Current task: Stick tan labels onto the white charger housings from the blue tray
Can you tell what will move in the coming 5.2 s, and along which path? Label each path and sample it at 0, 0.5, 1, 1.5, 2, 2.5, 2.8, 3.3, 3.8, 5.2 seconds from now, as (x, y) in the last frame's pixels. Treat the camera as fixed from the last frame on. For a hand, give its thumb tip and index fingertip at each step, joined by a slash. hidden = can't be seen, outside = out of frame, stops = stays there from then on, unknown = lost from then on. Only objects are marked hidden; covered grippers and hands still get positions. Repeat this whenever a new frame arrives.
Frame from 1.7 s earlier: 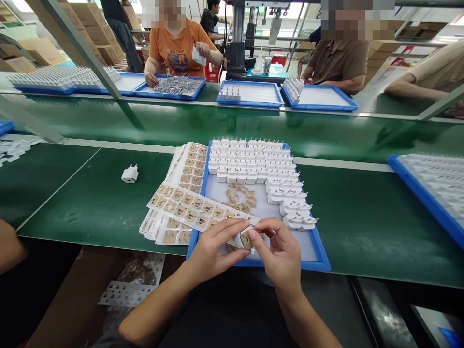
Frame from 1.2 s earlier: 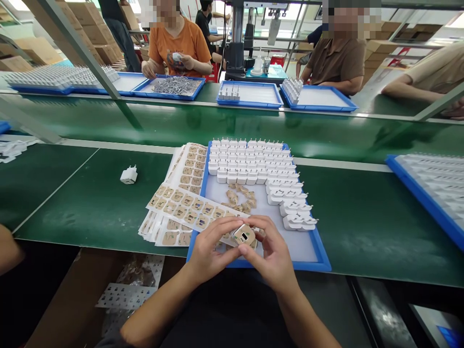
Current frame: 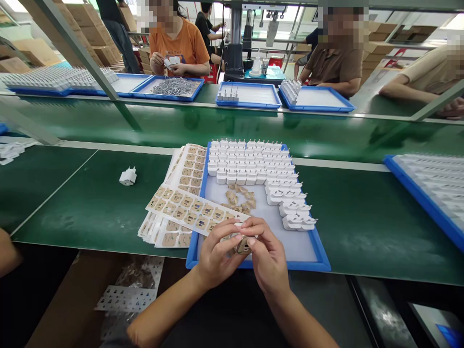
white charger housing: (241, 240) (241, 240) (144, 177) (121, 175) (115, 175) (105, 177) (108, 170) (108, 177) (110, 179) (96, 170)
white charger housing: (128, 177) (128, 177) (128, 177) (128, 177) (128, 177) (122, 174) (120, 173) (121, 171) (122, 180) (109, 169)
left hand: (246, 246)/(245, 239) (246, 248)/(242, 229) (167, 183)/(161, 172) (137, 179)/(129, 173) (130, 180)/(121, 170) (117, 177)/(113, 167) (121, 169)/(118, 164) (124, 182)/(124, 169) (115, 182)/(125, 174) (117, 171)/(104, 161)
right hand: (250, 237)/(241, 235) (253, 243)/(247, 247) (261, 210)/(259, 198) (252, 212)/(248, 205) (247, 214)/(243, 209) (249, 215)/(246, 209) (250, 216)/(247, 209) (251, 217)/(248, 212) (249, 217)/(247, 212) (244, 216)/(241, 211)

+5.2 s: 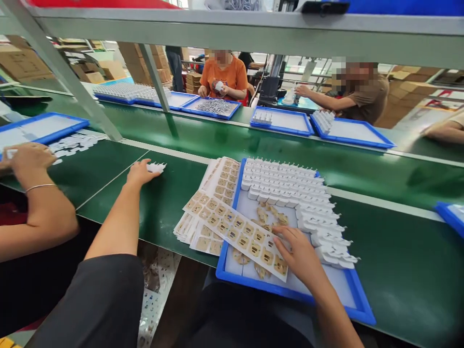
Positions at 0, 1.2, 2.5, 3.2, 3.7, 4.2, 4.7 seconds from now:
white charger housing: (150, 167) (158, 172) hidden hidden hidden hidden hidden
white charger housing: hidden hidden (275, 253) (271, 252) (271, 252) (268, 253) (267, 246)
sheet of tan labels: (232, 227) (231, 223) (240, 222) stops
tan label: hidden (281, 267) (282, 290) (271, 255) (270, 255) (267, 256) (266, 251)
left hand: (161, 171)/(152, 160) (262, 264)/(269, 247) (273, 265)/(268, 244) (269, 262)/(267, 243) (268, 262)/(267, 243) (264, 261)/(266, 243) (264, 258)/(260, 245)
right hand: (275, 237)/(270, 231) (289, 264)/(285, 266) (289, 280)/(289, 283) (282, 248)/(280, 250) (280, 248)/(278, 250) (273, 248)/(274, 249) (267, 252)/(267, 239)

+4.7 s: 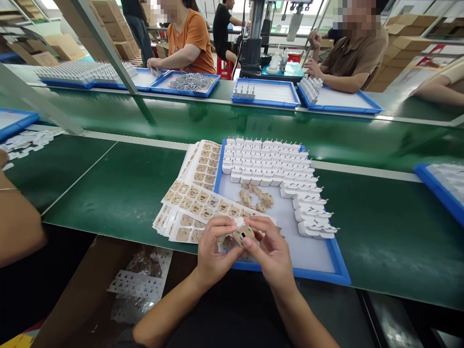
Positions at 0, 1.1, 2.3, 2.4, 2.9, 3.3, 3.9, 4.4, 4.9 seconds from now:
white charger housing: (241, 232) (244, 235) (129, 167) stops
white charger housing: (308, 228) (308, 228) (308, 228) (308, 228) (308, 228) (308, 228) (308, 228) (310, 230) (267, 235)
tan label: hidden hidden hidden hidden hidden hidden (277, 261) (281, 266) (266, 266)
left hand: (244, 242)/(236, 231) (246, 240)/(242, 242) (138, 173)/(127, 172) (137, 166)/(125, 167) (243, 237)/(251, 221) (242, 240)/(251, 225) (251, 235)/(258, 222) (309, 240)/(309, 227) (264, 242)/(262, 218)
right hand: (245, 237)/(245, 223) (255, 233)/(248, 230) (269, 219)/(265, 211) (264, 218)/(259, 210) (253, 232)/(248, 226) (250, 230)/(246, 232) (285, 256)/(283, 259) (290, 265)/(291, 267) (274, 263)/(277, 266)

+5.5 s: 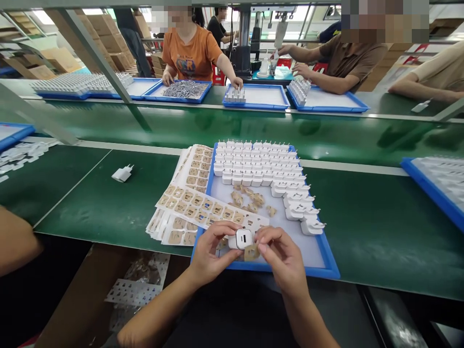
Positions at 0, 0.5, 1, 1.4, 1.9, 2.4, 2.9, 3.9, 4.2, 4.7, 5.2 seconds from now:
white charger housing: (241, 239) (241, 241) (239, 241) (237, 243) (237, 244) (237, 238) (237, 242) (178, 192) (141, 168) (130, 170) (130, 170)
sheet of tan labels: (207, 209) (207, 209) (207, 209) (207, 209) (207, 209) (207, 209) (207, 209) (207, 209) (207, 209) (203, 213) (204, 220)
tan label: (252, 251) (246, 243) (243, 243) (241, 243) (239, 247) (240, 246) (238, 249) hidden hidden hidden hidden
left hand: (238, 250)/(234, 236) (237, 253)/(232, 238) (237, 253)/(232, 240) (234, 253)/(231, 243) (234, 257)/(224, 249) (234, 253)/(226, 264) (233, 253)/(224, 261) (184, 199)/(175, 183) (145, 176)/(135, 170) (164, 174)/(160, 168) (238, 216)/(250, 205)
right hand: (259, 242)/(260, 244) (255, 235)/(257, 236) (251, 234)/(253, 235) (244, 234)/(248, 234) (246, 238)/(240, 235) (237, 245)/(240, 237) (244, 243)/(240, 236) (275, 215)/(269, 206) (267, 222)/(261, 216) (249, 215)/(245, 215) (251, 218)/(244, 214)

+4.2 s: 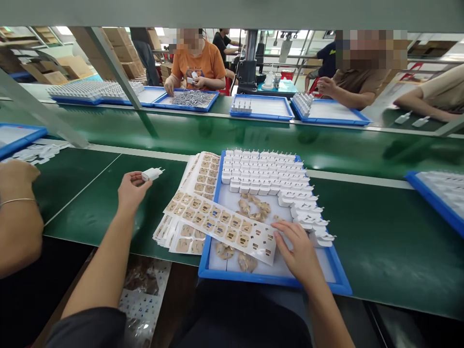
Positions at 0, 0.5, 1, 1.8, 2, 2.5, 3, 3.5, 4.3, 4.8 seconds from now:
white charger housing: (234, 187) (234, 187) (234, 187) (234, 187) (234, 187) (234, 187) (234, 187) (236, 185) (250, 234) (246, 242)
sheet of tan labels: (217, 221) (216, 223) (222, 231) (224, 242) (226, 244) (225, 244) (227, 247) (223, 228) stops
tan label: hidden hidden hidden hidden (261, 242) (261, 240) (255, 248) (280, 228) (253, 264) (250, 260)
left hand: (153, 181)/(144, 175) (173, 180)/(169, 174) (247, 226)/(258, 214) (255, 238)/(264, 220) (253, 242)/(266, 223) (256, 245)/(265, 223) (250, 245)/(263, 223) (237, 193)/(241, 179) (246, 242)/(248, 219) (241, 254)/(242, 233)
right hand: (276, 233)/(269, 227) (257, 224)/(252, 224) (261, 228)/(253, 223) (261, 237)/(257, 237) (255, 241)/(258, 241) (263, 243)/(259, 241) (260, 246)/(257, 246) (281, 234)/(278, 235) (261, 261)/(259, 262) (259, 255)/(259, 259)

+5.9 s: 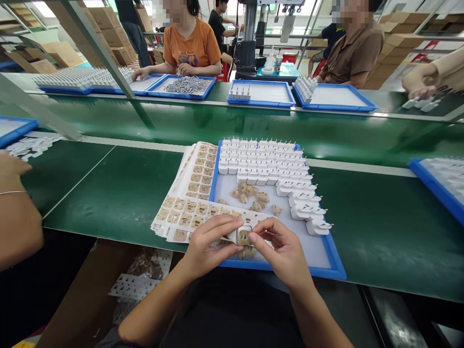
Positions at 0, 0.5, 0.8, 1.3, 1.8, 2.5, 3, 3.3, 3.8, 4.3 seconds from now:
white charger housing: (241, 235) (242, 235) (239, 231) (242, 229) (245, 235) (237, 232) (231, 232) (233, 236) (235, 238) (238, 237)
tan label: (244, 237) (244, 236) (240, 233) (244, 234) (246, 242) (239, 233) (236, 238) (238, 241) (241, 246) (242, 248)
left hand: (241, 246)/(245, 222) (240, 244)/(243, 225) (238, 240)/(238, 224) (241, 240)/(239, 232) (245, 243)/(241, 237) (239, 240)/(233, 228) (236, 242)/(233, 234) (238, 245)/(235, 237) (238, 249)/(237, 246) (242, 245)/(239, 246)
right hand: (252, 233)/(253, 236) (248, 230)/(250, 235) (239, 238)/(249, 212) (238, 238)/(242, 223) (250, 232)/(246, 229) (250, 235)/(244, 237) (244, 229)/(240, 231) (247, 234)/(244, 235) (249, 232)/(246, 231) (245, 238)/(242, 236)

